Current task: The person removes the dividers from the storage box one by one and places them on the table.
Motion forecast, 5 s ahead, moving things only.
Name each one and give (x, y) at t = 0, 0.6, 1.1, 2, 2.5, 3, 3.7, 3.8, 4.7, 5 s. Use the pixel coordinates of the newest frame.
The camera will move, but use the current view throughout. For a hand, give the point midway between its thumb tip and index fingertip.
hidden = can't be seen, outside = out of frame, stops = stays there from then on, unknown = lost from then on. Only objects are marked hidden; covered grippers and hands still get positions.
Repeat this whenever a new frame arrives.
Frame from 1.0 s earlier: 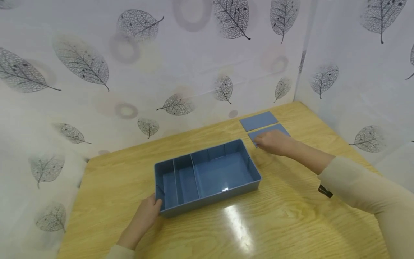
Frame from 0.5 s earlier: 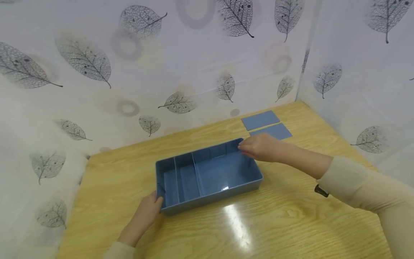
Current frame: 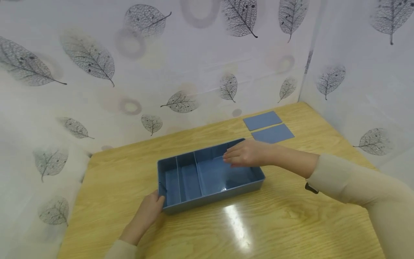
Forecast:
right hand: (228, 165) (210, 168) (204, 170) (199, 177) (197, 177) (197, 177) (198, 172) (198, 172) (198, 169) (200, 168)

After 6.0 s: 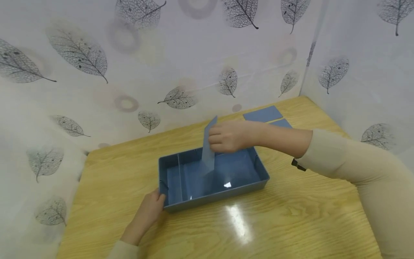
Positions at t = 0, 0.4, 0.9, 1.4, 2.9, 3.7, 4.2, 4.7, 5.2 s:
blue plastic divider: (209, 145) (223, 138) (243, 140) (261, 148) (285, 144) (285, 146) (287, 147) stops
right hand: (213, 145) (227, 136) (250, 139) (270, 145) (293, 144) (292, 148) (290, 152) (290, 155) (289, 157)

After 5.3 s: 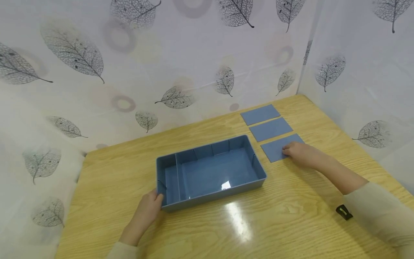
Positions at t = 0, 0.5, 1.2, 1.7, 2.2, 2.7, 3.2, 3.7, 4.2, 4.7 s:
right hand: (287, 156) (287, 155) (286, 150) (282, 146) (273, 142) (263, 139) (252, 141) (236, 145) (215, 154) (199, 158)

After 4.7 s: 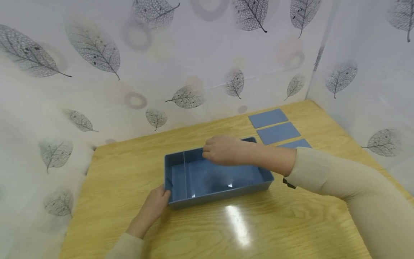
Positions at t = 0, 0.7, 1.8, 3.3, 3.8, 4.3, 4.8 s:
blue plastic divider: (186, 176) (186, 176) (186, 177) (185, 177) (183, 172) (183, 167) (188, 158)
right hand: (209, 157) (189, 176) (183, 178) (182, 175) (180, 173) (180, 167) (186, 157)

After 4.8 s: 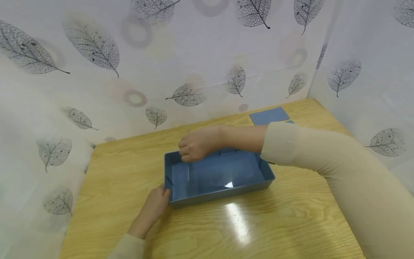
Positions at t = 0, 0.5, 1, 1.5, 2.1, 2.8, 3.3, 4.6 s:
blue plastic divider: (188, 158) (204, 157) (226, 157) (244, 161) (271, 160) (297, 166) (308, 168) (310, 172)
right hand: (186, 157) (204, 152) (229, 151) (254, 158) (284, 158) (313, 165) (321, 170) (317, 179)

